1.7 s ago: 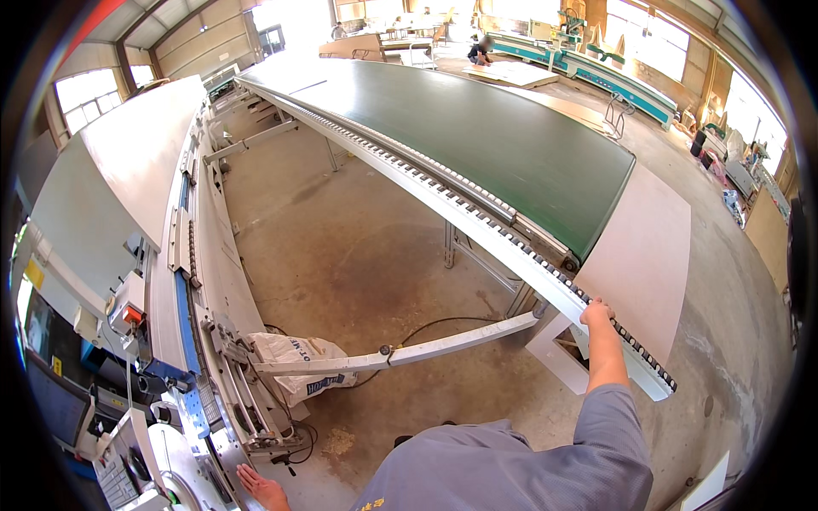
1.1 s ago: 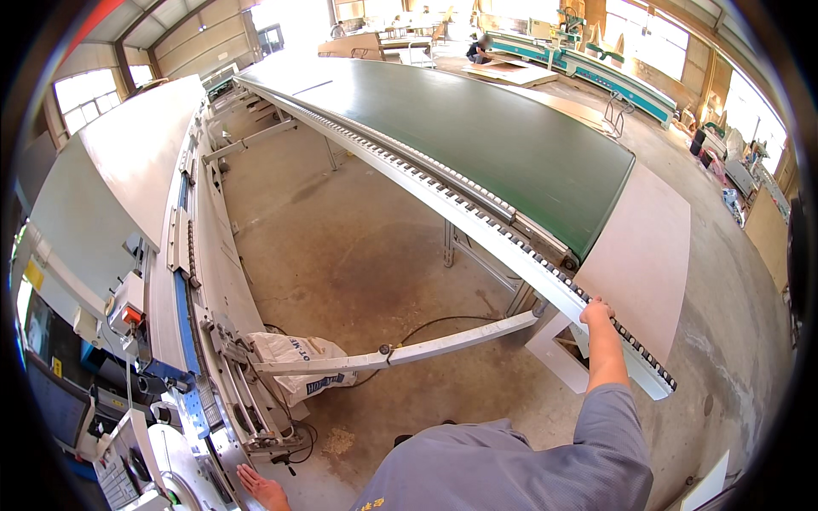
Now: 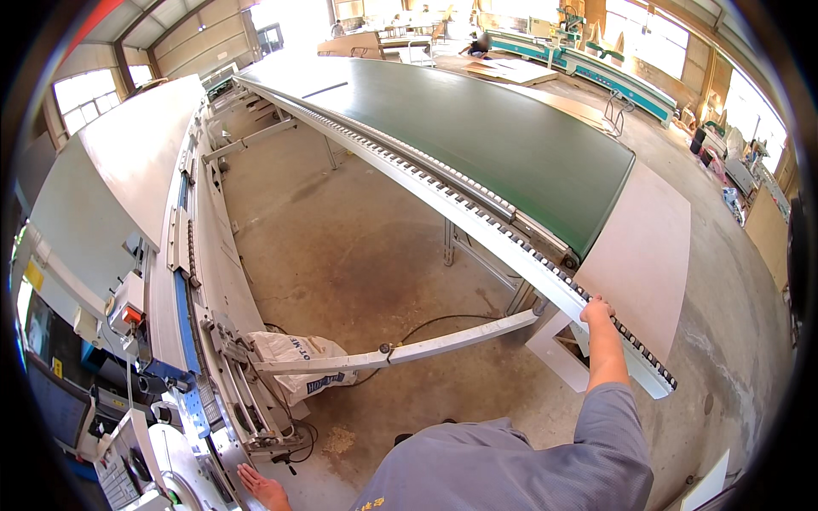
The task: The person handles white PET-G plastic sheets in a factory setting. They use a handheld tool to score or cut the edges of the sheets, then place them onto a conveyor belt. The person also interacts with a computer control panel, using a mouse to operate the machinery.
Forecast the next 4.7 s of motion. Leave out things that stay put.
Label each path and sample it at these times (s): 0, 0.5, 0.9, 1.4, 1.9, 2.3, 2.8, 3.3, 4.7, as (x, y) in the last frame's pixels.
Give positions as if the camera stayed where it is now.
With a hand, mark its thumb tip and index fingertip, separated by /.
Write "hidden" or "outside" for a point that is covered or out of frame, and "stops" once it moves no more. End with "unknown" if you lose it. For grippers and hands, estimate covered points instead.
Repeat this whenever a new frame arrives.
flat dark metal scraper blade: hidden hidden hidden hidden hidden hidden (220, 482) (220, 474) (524, 389)

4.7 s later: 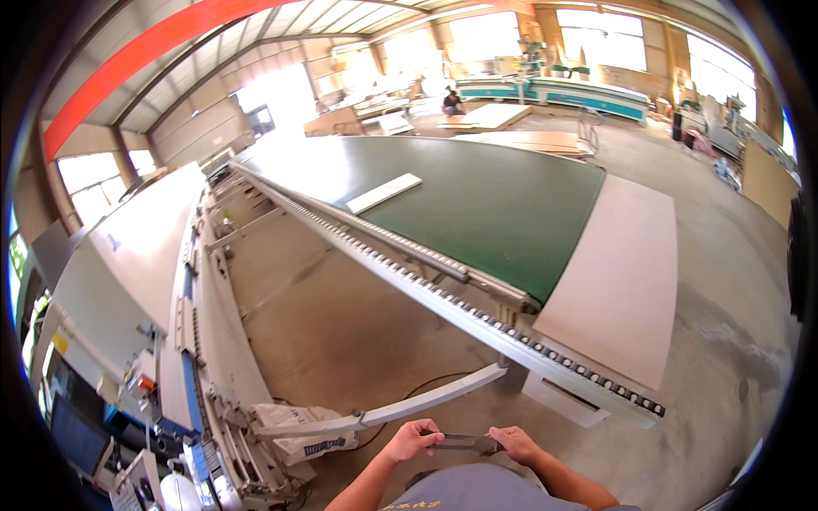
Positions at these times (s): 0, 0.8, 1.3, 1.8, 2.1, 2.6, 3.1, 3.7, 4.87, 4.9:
white PET-G panel with orange print: (385, 193) (385, 193) (385, 193) (385, 193) (385, 193) (494, 215) (591, 240) (656, 327) (646, 347) (646, 347)
flat dark metal scraper blade: (463, 443) (559, 311) (601, 345) (588, 352) (585, 350) (586, 357) (620, 351) (695, 365) (684, 310) (683, 309)
left hand: (442, 435)/(438, 439) (538, 318)/(538, 324) (470, 258)/(460, 249) (442, 240)/(430, 234) (469, 240)/(465, 228) (478, 240)/(473, 229) (579, 315)/(581, 296) (625, 362)/(636, 343) (633, 365)/(643, 345) (633, 365)/(643, 345)
right hand: (493, 430)/(480, 442) (565, 338)/(557, 333) (604, 344)/(599, 343) (587, 352)/(583, 357) (583, 351)/(580, 357) (584, 356)/(588, 359) (616, 359)/(630, 344) (691, 370)/(694, 357) (680, 317)/(680, 319) (679, 317)/(681, 318)

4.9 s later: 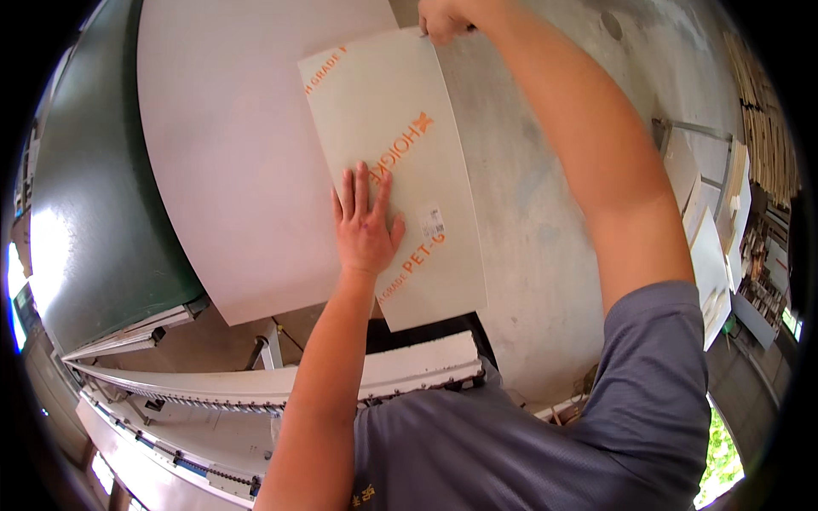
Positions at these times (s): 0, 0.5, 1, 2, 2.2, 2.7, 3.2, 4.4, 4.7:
white PET-G panel with orange print: (395, 176) (413, 211) (412, 203) (409, 181) (415, 197) (428, 214) (459, 216) (452, 237) (450, 235)
flat dark metal scraper blade: (447, 29) (509, 154) (543, 271) (465, 47) (488, 125) (535, 340) (524, 317) (538, 297) (591, 291)
left hand: (394, 217)/(386, 173) (396, 202)/(387, 163) (394, 203)/(384, 164) (392, 212)/(382, 170) (390, 205)/(379, 164) (392, 200)/(394, 162) (396, 193)/(410, 157) (385, 215)/(411, 184) (386, 213)/(408, 180)
right hand: (446, 43)/(454, 39) (481, 171)/(474, 166) (541, 281)/(520, 252) (464, 58)/(437, 50) (480, 140)/(447, 126) (531, 345)/(520, 322) (514, 310)/(504, 278) (523, 276)/(522, 285) (586, 266)/(571, 264)

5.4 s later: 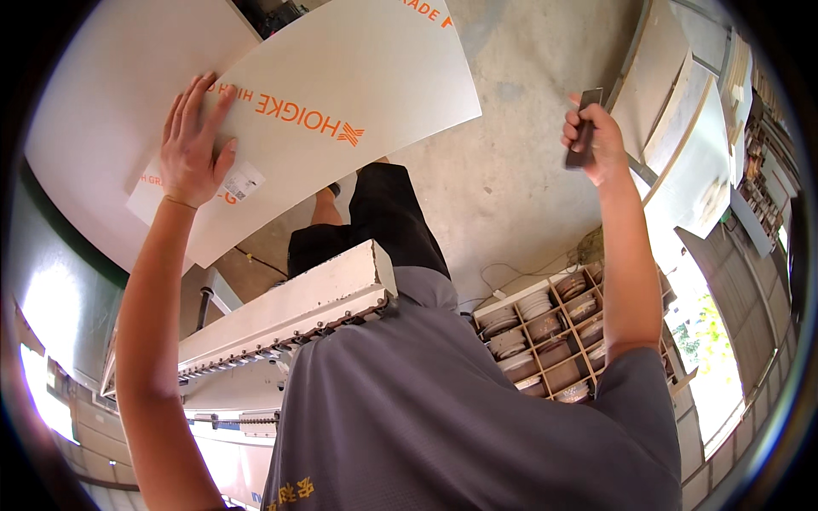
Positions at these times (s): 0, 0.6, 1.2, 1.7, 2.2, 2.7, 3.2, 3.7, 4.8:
white PET-G panel with orange print: (304, 128) (196, 455) outside (392, 473) (383, 421) (413, 456) (414, 457) (395, 436) (412, 449)
flat dark metal scraper blade: (583, 129) (540, 99) (265, 444) (328, 398) (325, 385) (399, 380) (398, 384) (347, 402) (406, 387)
left hand: (225, 135)/(232, 84) (194, 219)/(190, 223) (321, 410)/(321, 399) (439, 379)/(442, 372) (425, 370)/(429, 361) (413, 379)/(414, 370) (416, 380)/(417, 371) (422, 375)/(425, 365) (417, 379)/(420, 369)
right hand: (579, 109)/(572, 100) (513, 61)/(499, 52) (270, 452)/(223, 435) (331, 401)/(330, 399) (333, 390)/(326, 382) (406, 385)/(413, 371) (405, 386)/(413, 378) (354, 399)/(355, 399) (418, 386)/(417, 384)

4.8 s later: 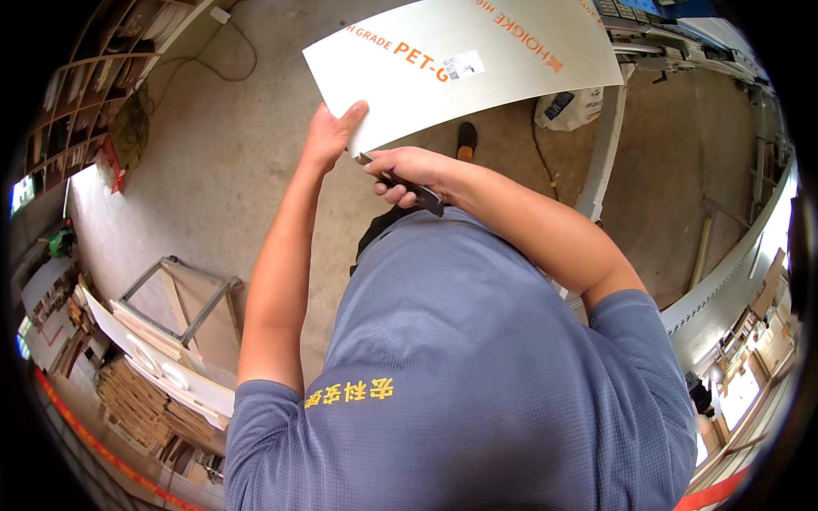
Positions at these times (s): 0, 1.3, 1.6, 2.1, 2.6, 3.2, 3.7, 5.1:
white PET-G panel with orange print: (463, 57) (712, 24) hidden hidden hidden hidden hidden hidden
flat dark metal scraper blade: (400, 184) (560, 111) (555, 98) (602, 89) (637, 79) (570, 70) (468, 266) (384, 346)
left hand: (363, 101)/(356, 99) (401, 86)/(349, 63) (423, 103)/(385, 47) (493, 84)/(472, 26) (556, 68)/(546, 14) (547, 41)/(566, 21) (542, 36)/(556, 29) (580, 330)/(594, 330)
right hand: (367, 169)/(369, 171) (562, 100)/(575, 71) (558, 88)/(572, 64) (605, 78)/(614, 64) (637, 69)/(649, 63) (567, 79)/(584, 53) (493, 247)/(481, 251) (389, 350)/(389, 343)

